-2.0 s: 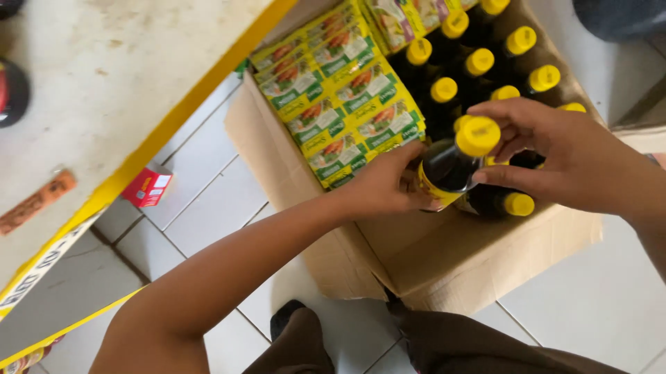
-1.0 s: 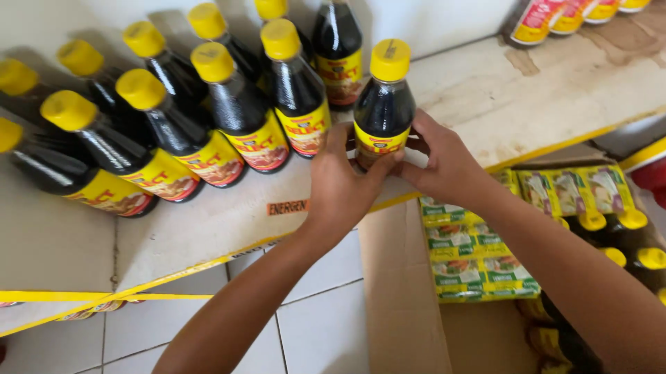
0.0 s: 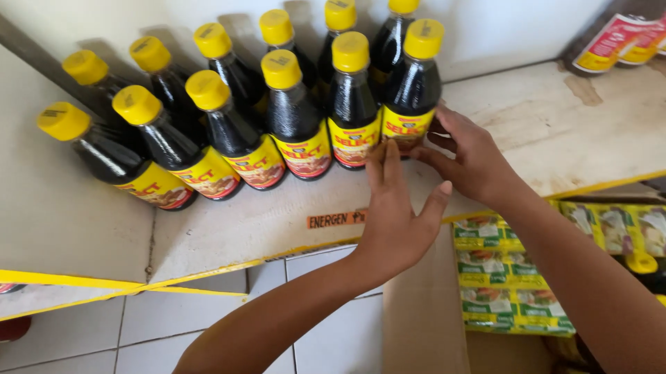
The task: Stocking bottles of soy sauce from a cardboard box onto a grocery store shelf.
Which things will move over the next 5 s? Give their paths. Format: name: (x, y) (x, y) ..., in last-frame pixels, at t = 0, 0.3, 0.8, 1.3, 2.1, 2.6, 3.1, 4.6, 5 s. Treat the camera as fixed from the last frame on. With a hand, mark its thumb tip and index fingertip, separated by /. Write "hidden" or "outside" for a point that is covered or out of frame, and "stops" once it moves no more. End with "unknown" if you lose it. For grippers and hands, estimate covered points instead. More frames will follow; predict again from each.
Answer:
yellow-capped soy sauce bottle: (411, 96) (390, 113) stops
yellow-capped soy sauce bottle: outside outside outside outside (617, 315) (567, 160) (474, 100) (410, 58) (410, 58)
left hand: (447, 190)/(392, 142) (528, 261)/(506, 204) outside/(565, 373) outside (621, 366)/(587, 302) (593, 228)/(533, 163) (481, 169)/(433, 126) (624, 335)/(620, 279) outside/(573, 366)
right hand: (422, 156)/(422, 115) (506, 218)/(501, 184) outside outside outside/(624, 331) (540, 243)/(559, 192) (474, 162)/(480, 113) (648, 320)/(651, 275) outside

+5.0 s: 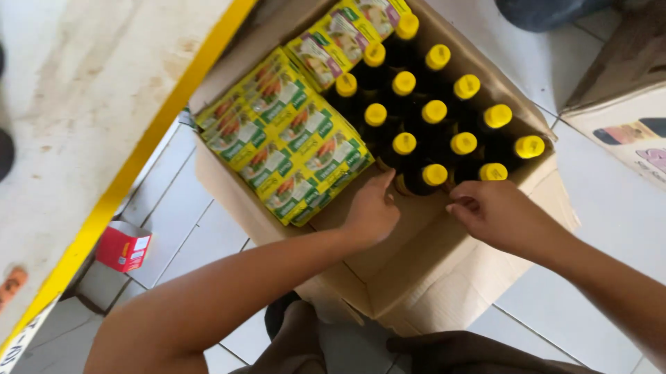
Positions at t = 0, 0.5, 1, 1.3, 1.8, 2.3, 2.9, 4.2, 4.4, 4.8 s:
yellow-capped soy sauce bottle: (421, 179) (413, 185) (413, 183) (421, 155) (126, 24) outside outside hidden hidden hidden
yellow-capped soy sauce bottle: (483, 175) (483, 175) (483, 175) (483, 175) (483, 175) hidden hidden (470, 188) (466, 191) (458, 202)
left hand: (388, 200)/(391, 170) (392, 206)/(391, 181) (403, 205)/(398, 193) (402, 189)/(389, 165) (155, 133)/(121, 80) outside (18, 146)/outside (427, 222)/(440, 185) (433, 219)/(446, 180) (453, 229)/(450, 178)
right hand: (447, 209)/(450, 199) (431, 208)/(429, 190) (423, 206)/(415, 186) (438, 184)/(428, 173) (190, 72)/(181, 40) outside outside (484, 213)/(485, 177) (479, 206)/(481, 181) (482, 220)/(473, 186)

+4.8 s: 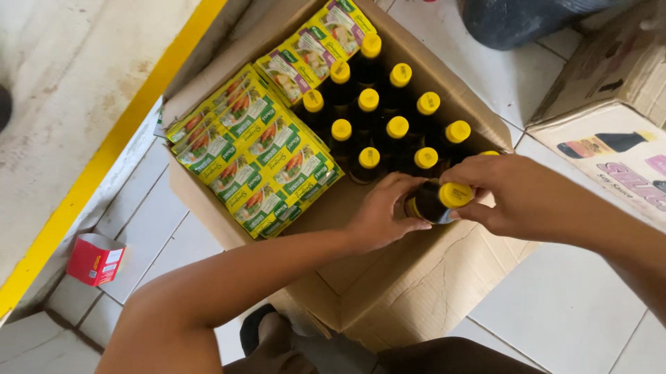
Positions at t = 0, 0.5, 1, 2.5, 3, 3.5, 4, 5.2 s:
yellow-capped soy sauce bottle: (432, 202) (229, 154) outside outside outside stops
yellow-capped soy sauce bottle: (365, 165) (365, 165) (365, 165) (365, 165) (365, 165) (365, 165) (378, 180) outside
left hand: (429, 228)/(425, 179) (313, 179)/(271, 107) (51, 104)/outside (54, 65)/outside (147, 96)/(90, 29) (368, 215)/(361, 187) (369, 219)/(357, 186) outside
right hand: (451, 217)/(443, 186) (324, 150)/(278, 67) outside outside (135, 76)/(98, 36) (399, 207)/(395, 185) (386, 204)/(387, 177) (27, 81)/(11, 43)

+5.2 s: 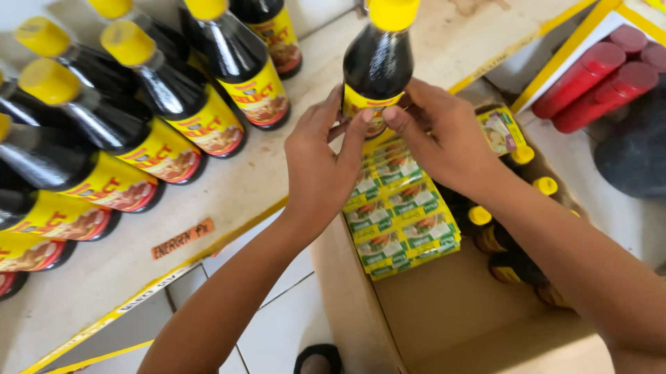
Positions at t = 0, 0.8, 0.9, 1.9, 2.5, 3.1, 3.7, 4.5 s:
yellow-capped soy sauce bottle: (377, 71) (334, 53) (329, 49) (280, 60) stops
yellow-capped soy sauce bottle: (512, 268) (512, 268) (512, 268) (512, 268) (527, 269) (522, 275) (484, 81) (357, 32)
left hand: (369, 117)/(347, 84) (329, 70)/(291, 26) (324, 65)/(288, 23) (461, 155)/(455, 132) (496, 280)/(505, 254) (522, 291)/(505, 273) (493, 132)/(461, 106) (378, 117)/(335, 65)
right hand: (388, 111)/(385, 89) (338, 115)/(338, 82) (334, 109)/(333, 74) (453, 169)/(449, 136) (550, 299)/(549, 292) (534, 295)/(540, 282) (512, 125)/(518, 83) (373, 81)/(373, 40)

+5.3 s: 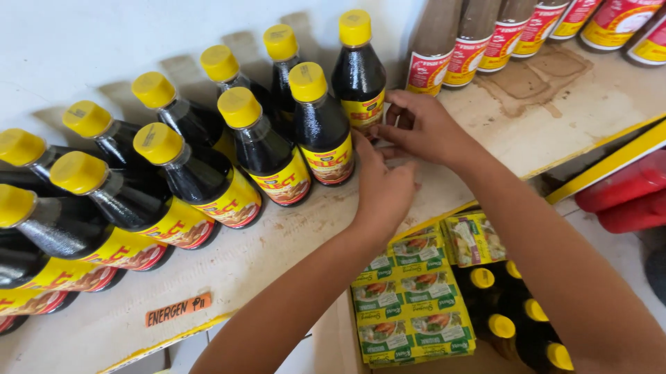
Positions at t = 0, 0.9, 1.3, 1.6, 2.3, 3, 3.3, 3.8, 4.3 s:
yellow-capped soy sauce bottle: (359, 78) (339, 74) (355, 98) stops
yellow-capped soy sauce bottle: (557, 362) (557, 362) (557, 362) (557, 362) (557, 362) outside outside (482, 165) (434, 119)
left hand: (412, 161)/(355, 124) (394, 145)/(327, 116) (447, 177)/(382, 124) (510, 296)/(481, 218) outside/(498, 350) outside/(522, 359) outside/(587, 367) (451, 251)/(438, 171) (423, 208)/(397, 144)
right hand: (378, 131)/(375, 116) (357, 122)/(354, 103) (422, 147)/(418, 113) (525, 258)/(522, 222) outside outside outside (469, 197)/(480, 169) (432, 172)/(441, 131)

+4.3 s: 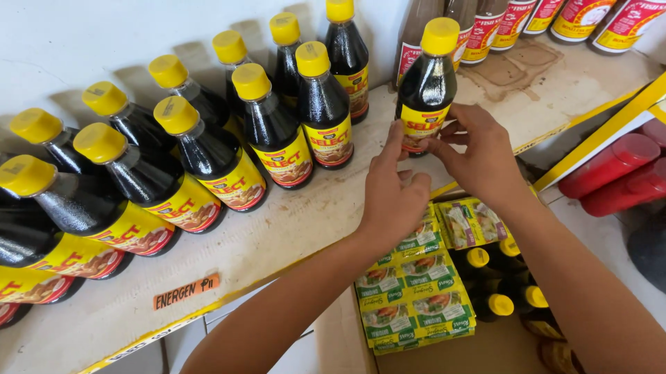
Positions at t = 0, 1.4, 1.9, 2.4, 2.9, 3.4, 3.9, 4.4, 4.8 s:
yellow-capped soy sauce bottle: (427, 93) (382, 56) (389, 88) stops
yellow-capped soy sauce bottle: outside outside outside outside outside outside outside (543, 309) (445, 160)
left hand: (421, 177)/(394, 122) (398, 124)/(376, 88) (452, 207)/(451, 155) outside/(523, 371) outside outside/(502, 357) outside (550, 363)/(529, 319) (436, 211)/(413, 167)
right hand: (427, 145)/(433, 108) (391, 92)/(400, 87) (513, 196)/(522, 169) outside outside outside outside (573, 355)/(564, 318) (464, 202)/(459, 172)

